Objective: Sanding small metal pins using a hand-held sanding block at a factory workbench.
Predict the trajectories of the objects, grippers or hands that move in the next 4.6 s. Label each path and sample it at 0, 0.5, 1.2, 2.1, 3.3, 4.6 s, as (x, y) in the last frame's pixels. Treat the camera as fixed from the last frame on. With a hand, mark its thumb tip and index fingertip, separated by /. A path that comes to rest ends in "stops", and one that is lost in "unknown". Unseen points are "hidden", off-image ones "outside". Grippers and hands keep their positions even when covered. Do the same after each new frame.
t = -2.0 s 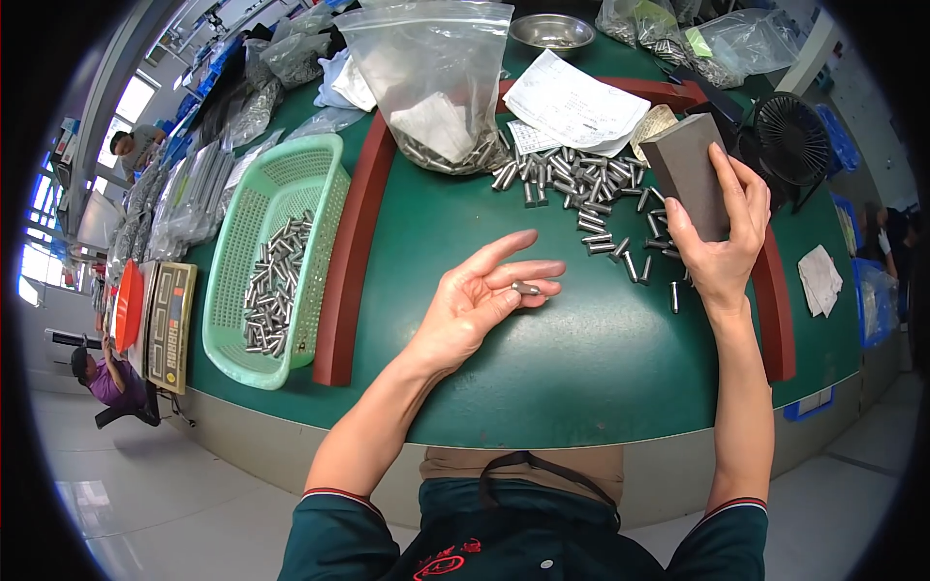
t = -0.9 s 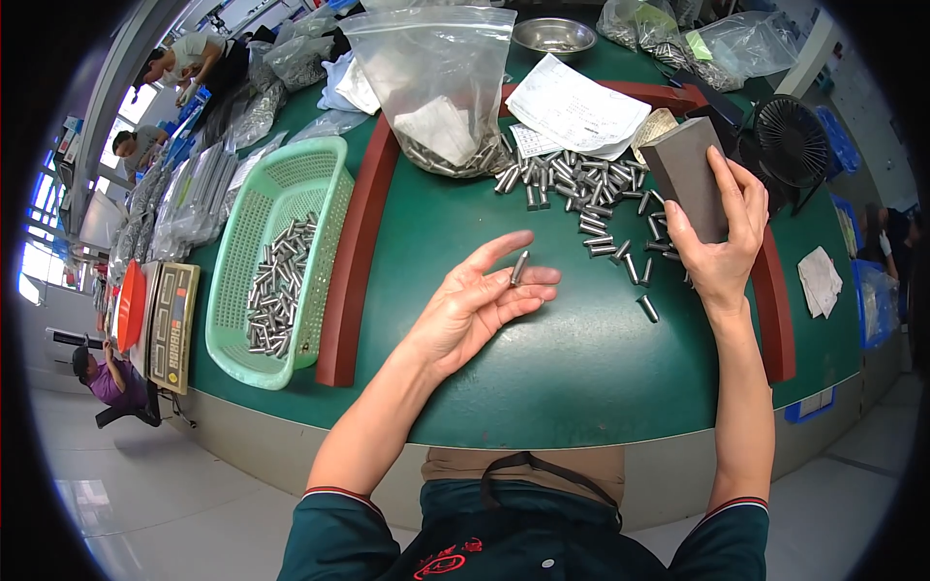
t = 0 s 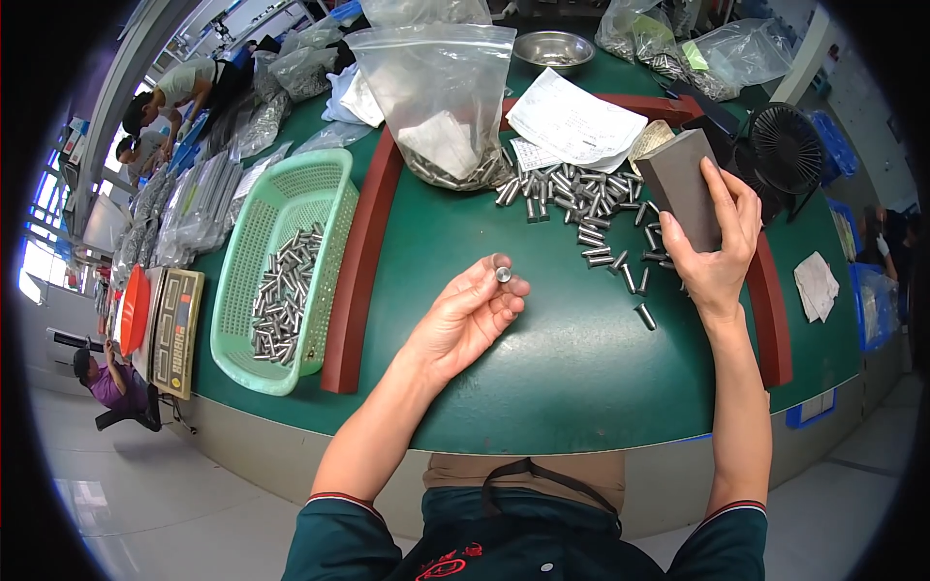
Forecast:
gray sanding block: (682, 190) (681, 191) (605, 239) (762, 179) (729, 178) (679, 199)
small metal pin: hidden hidden hidden hidden (580, 292) (480, 255)
left hand: (485, 272)/(500, 263) (488, 271)/(501, 263) (489, 272)/(497, 278) (516, 291)/(516, 283) (588, 282)/(584, 276) (466, 258)/(487, 251)
right hand: (662, 219)/(696, 162) (661, 220)/(696, 162) (589, 284)/(605, 207) (729, 191)/(781, 160) (699, 197)/(743, 153) (668, 237)/(695, 172)

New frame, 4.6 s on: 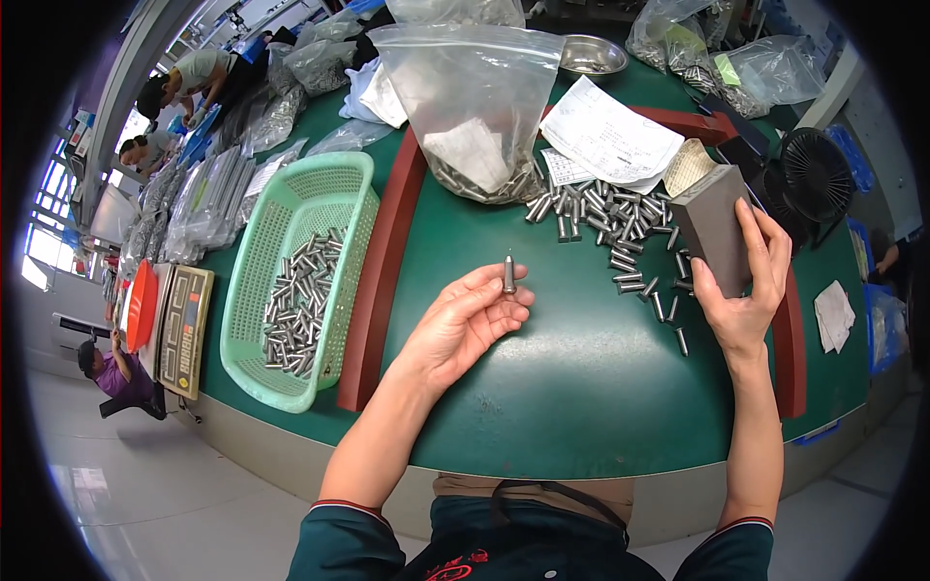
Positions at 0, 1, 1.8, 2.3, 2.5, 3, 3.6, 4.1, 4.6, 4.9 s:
gray sanding block: (715, 229) (715, 228) (714, 229) (578, 322) (605, 271) (558, 316) (548, 341) (557, 335) (612, 268) (623, 259)
small metal pin: (509, 275) (509, 280) (498, 287) (533, 306) (548, 313) hidden hidden hidden (535, 299) (540, 312)
left hand: (495, 278)/(515, 270) (504, 282)/(520, 275) (486, 275)/(488, 294) (509, 287)/(526, 288) (525, 316)/(545, 310) (516, 300)/(537, 283) (515, 297)/(533, 289) (518, 302)/(540, 280) (515, 292)/(532, 298) (520, 299)/(532, 306)
right hand: (700, 266)/(734, 203) (696, 262)/(731, 201) (696, 262)/(731, 201) (570, 370)/(580, 296) (591, 319)/(612, 238) (562, 361)/(562, 287) (559, 368)/(561, 297) (574, 350)/(589, 278) (590, 320)/(618, 244) (591, 319)/(619, 240)

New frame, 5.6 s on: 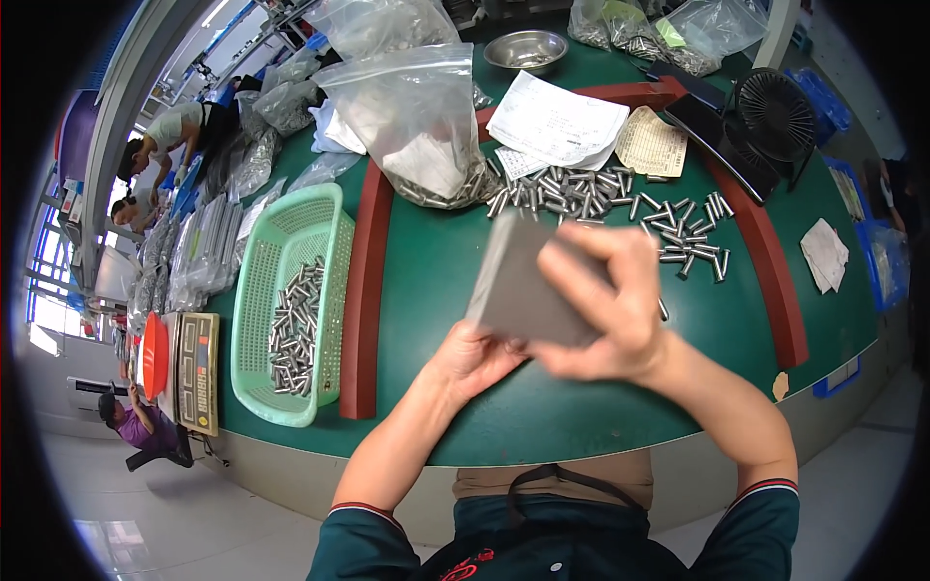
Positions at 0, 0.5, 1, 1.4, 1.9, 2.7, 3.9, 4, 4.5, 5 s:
gray sanding block: (535, 283) (584, 218) (575, 247) (533, 324) (590, 231) (600, 225) (644, 189) (674, 172) (764, 136) (741, 142)
small metal pin: (501, 309) (492, 318) (486, 297) (484, 298) (482, 298) (489, 296) (470, 280) (426, 287) hidden hidden
left hand: (502, 297)/(515, 306) (488, 299)/(472, 343) (471, 276)/(484, 320) (472, 278)/(509, 300) (455, 287)/(481, 320) (497, 298)/(484, 290) (464, 289)/(474, 246) (431, 309)/(426, 252) (246, 335)/(220, 317) (673, 289)/(662, 274)
right hand: (541, 326)/(542, 246) (570, 273)/(581, 187) (564, 308)/(571, 220) (552, 353)/(538, 268) (582, 277)/(592, 200) (592, 272)/(604, 195) (635, 227)/(654, 156) (666, 203)/(692, 138) (746, 140)/(783, 113) (709, 161)/(760, 117)

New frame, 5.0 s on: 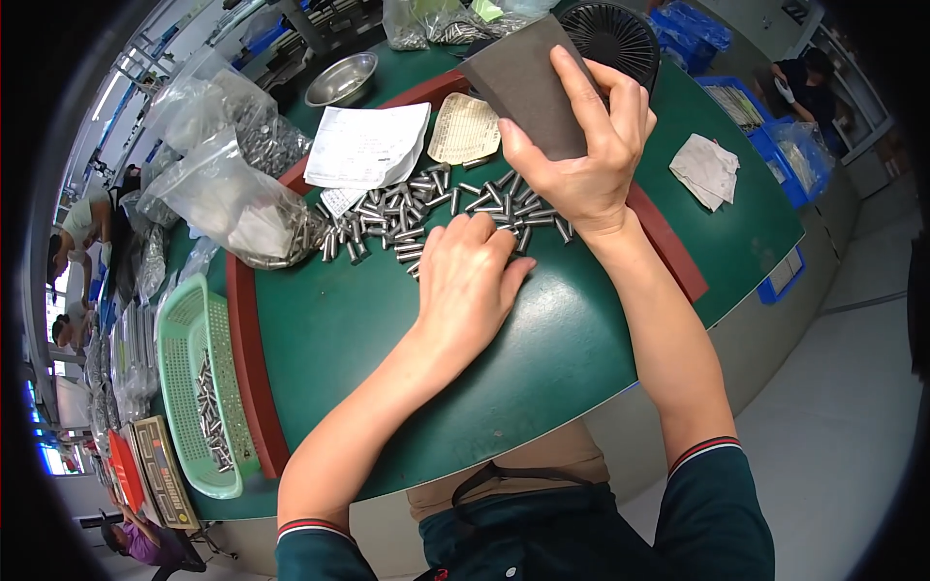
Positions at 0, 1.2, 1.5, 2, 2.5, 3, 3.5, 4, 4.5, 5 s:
gray sanding block: (535, 90) (451, 191) (451, 192) (453, 191) (455, 191) (455, 189) (440, 206) (415, 238) (375, 280) (347, 344)
small metal pin: hidden (323, 308) (321, 308) (314, 315) (312, 324) (324, 318) (331, 316) (335, 316) (352, 321) hidden
left hand: (520, 267)/(502, 257) (307, 317)/(324, 305) (303, 315)/(328, 304) (300, 317)/(316, 312) (297, 320)/(310, 321) (315, 322)/(314, 304) (310, 320)/(320, 308) (316, 321)/(333, 306) (336, 331)/(338, 303) (332, 328)/(334, 297)
right hand: (509, 125)/(547, 54) (462, 236)/(447, 152) (467, 242)/(446, 155) unknown

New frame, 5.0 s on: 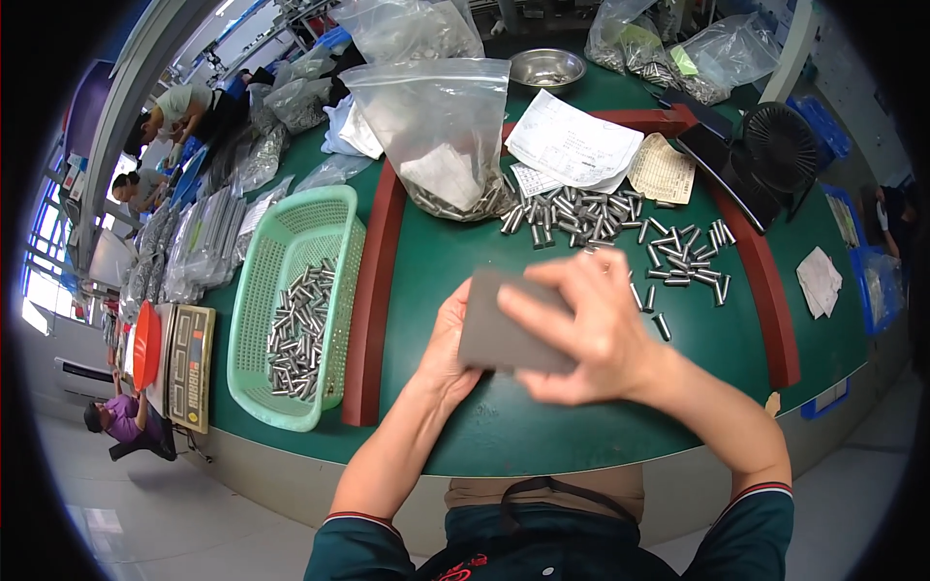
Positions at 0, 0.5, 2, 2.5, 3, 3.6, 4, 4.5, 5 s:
gray sanding block: (520, 324) (510, 323) (558, 255) (565, 252) (556, 252) (563, 262) (550, 272) (522, 291) (558, 251)
small metal pin: hidden hidden (506, 316) (490, 302) (495, 309) (492, 315) (485, 299) (489, 300) (494, 301)
left hand: (495, 302)/(497, 272) (483, 304)/(480, 255) (488, 311)/(497, 301) (476, 298)/(484, 299) (474, 304)/(483, 298) (474, 307)/(482, 301) (460, 299)/(478, 288) (462, 312)/(495, 282) (475, 292)/(488, 306)
right hand: (536, 351)/(516, 279) (528, 350)/(517, 267) (550, 318)/(547, 238) (555, 294)/(570, 223) (542, 305)/(554, 227) (546, 312)/(556, 239) (541, 324)/(550, 247) (517, 349)/(514, 271) (547, 297)/(566, 220)

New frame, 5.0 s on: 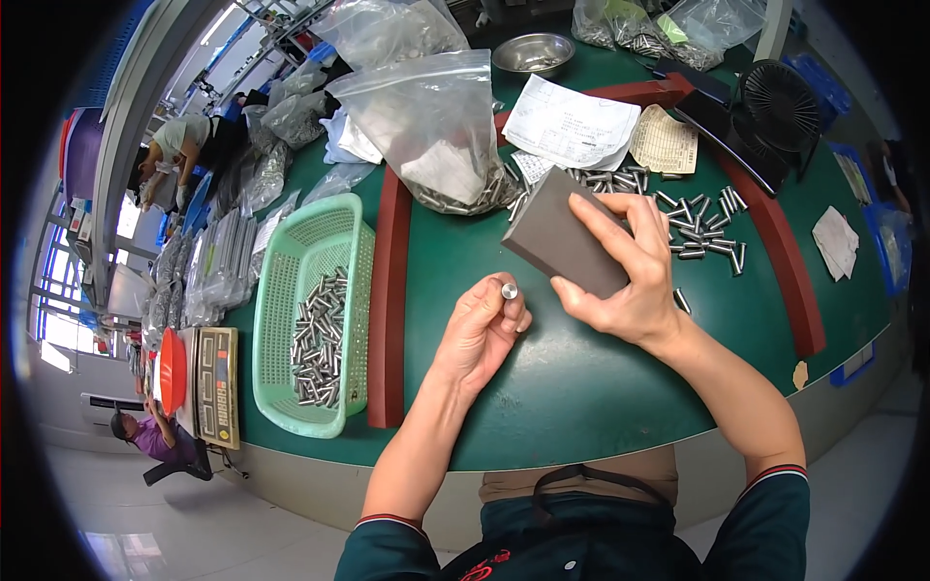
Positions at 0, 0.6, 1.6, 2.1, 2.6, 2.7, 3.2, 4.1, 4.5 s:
gray sanding block: (568, 234) (544, 246) (544, 283) (541, 305) (530, 327) (549, 271) (532, 323) (535, 309) (575, 244)
left hand: (489, 283)/(504, 296) (496, 299)/(513, 288) (492, 308)/(504, 290) (492, 283)/(499, 267) (489, 290)/(485, 252) (490, 292)/(482, 252) (499, 295)/(482, 252) (499, 298)/(481, 247) (495, 298)/(472, 246)
right hand: (562, 282)/(572, 201) (547, 296)/(547, 219) (550, 322)/(537, 243) (547, 338)/(534, 256) (547, 354)/(526, 281) (554, 316)/(544, 240) (546, 352)/(528, 270) (552, 337)/(537, 261) (562, 303)/(559, 221)

